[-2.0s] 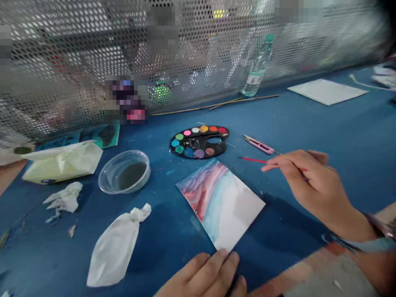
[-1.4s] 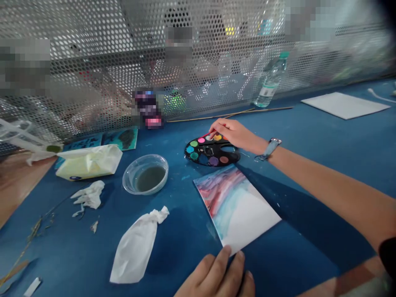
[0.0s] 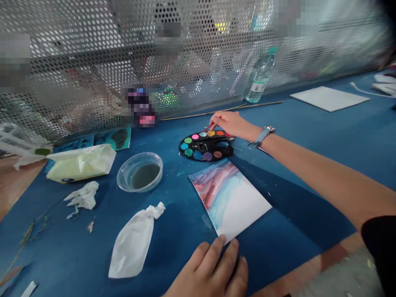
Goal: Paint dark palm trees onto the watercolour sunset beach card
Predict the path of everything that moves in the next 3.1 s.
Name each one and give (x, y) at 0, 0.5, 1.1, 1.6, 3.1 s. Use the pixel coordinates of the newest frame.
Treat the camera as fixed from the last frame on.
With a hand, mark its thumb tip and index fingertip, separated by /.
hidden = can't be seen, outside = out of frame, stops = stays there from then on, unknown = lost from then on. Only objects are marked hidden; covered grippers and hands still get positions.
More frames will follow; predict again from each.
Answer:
thin red paintbrush: (215, 125) (216, 125) (215, 125) (254, 161) (278, 180)
left hand: (249, 285)/(243, 259) (247, 281)/(243, 258) (247, 281)/(244, 258) outside/(243, 260) (246, 296)/(241, 263)
right hand: (211, 118)/(211, 128) (212, 117)/(212, 126) (210, 118)/(210, 127) (262, 151)/(254, 162) (279, 190)/(265, 190)

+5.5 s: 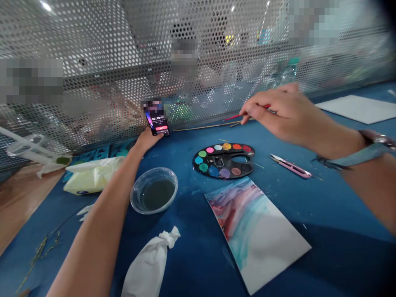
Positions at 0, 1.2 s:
right hand: (248, 105)/(241, 121) (255, 105)/(253, 114)

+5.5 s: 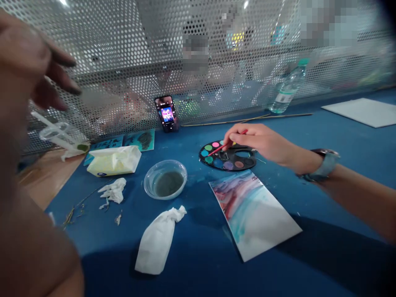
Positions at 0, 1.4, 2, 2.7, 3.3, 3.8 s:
thin red paintbrush: (224, 146) (361, 287) outside outside (354, 269) (266, 168)
right hand: (224, 138)/(223, 148) outside/(345, 274) outside/(309, 294) outside (382, 295)/(345, 267) (267, 164)/(258, 168)

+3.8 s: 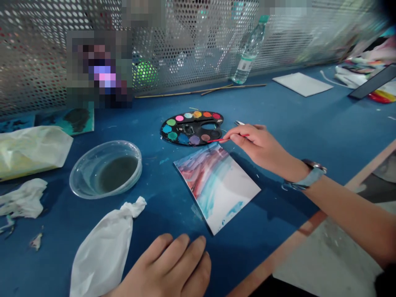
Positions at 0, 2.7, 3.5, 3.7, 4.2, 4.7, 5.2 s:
thin red paintbrush: (230, 139) (299, 233) (280, 245) (306, 222) (228, 136) (226, 128) (279, 227)
left hand: (205, 282)/(208, 259) (206, 267)/(214, 238) (206, 265)/(216, 236) (207, 267)/(217, 238) (206, 267)/(215, 236) (204, 266)/(214, 234) (205, 262)/(216, 238)
right hand: (231, 135)/(222, 140) (320, 247)/(296, 230) (301, 254)/(277, 246) (318, 230)/(299, 219) (228, 130)/(222, 140) (227, 125)/(221, 135) (299, 230)/(277, 226)

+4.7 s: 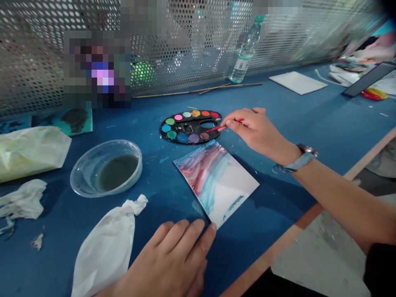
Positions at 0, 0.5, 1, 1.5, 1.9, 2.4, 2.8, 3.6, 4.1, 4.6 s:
thin red paintbrush: (225, 126) (278, 220) (278, 241) (277, 236) (257, 257) (258, 248) (275, 222) (229, 124) (227, 130) (238, 133)
left hand: (207, 260)/(215, 230) (207, 257)/(217, 233) (206, 259)/(215, 237) (202, 254)/(213, 243) (202, 258)/(211, 262) (199, 260)/(211, 262) (204, 260)/(213, 263) (202, 266)/(208, 261) (208, 267)/(207, 260) (209, 279)/(214, 262)
right hand: (225, 123)/(220, 133) (297, 223)/(276, 219) (294, 251)/(273, 242) (287, 254)/(265, 247) (288, 255)/(264, 249) (283, 249)/(261, 242) (285, 246)/(263, 238) (229, 121)/(222, 127) (225, 121)/(221, 130) (245, 134)/(234, 144)

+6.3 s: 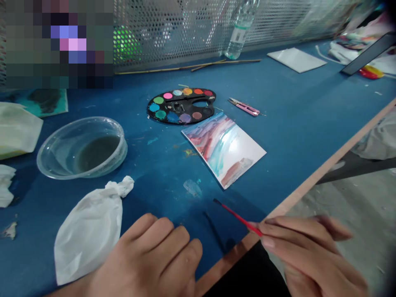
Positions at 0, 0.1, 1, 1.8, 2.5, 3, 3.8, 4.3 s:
thin red paintbrush: (261, 234) (264, 203) hidden (246, 145) (254, 224) (259, 213) (252, 246) (257, 231)
left hand: (185, 257)/(200, 253) (185, 255)/(202, 252) (185, 237)/(201, 231) (180, 219)/(185, 212) (181, 181)/(162, 140) (179, 180)/(161, 141) stops
right hand: (279, 234)/(257, 230) (282, 223)/(261, 216) unknown

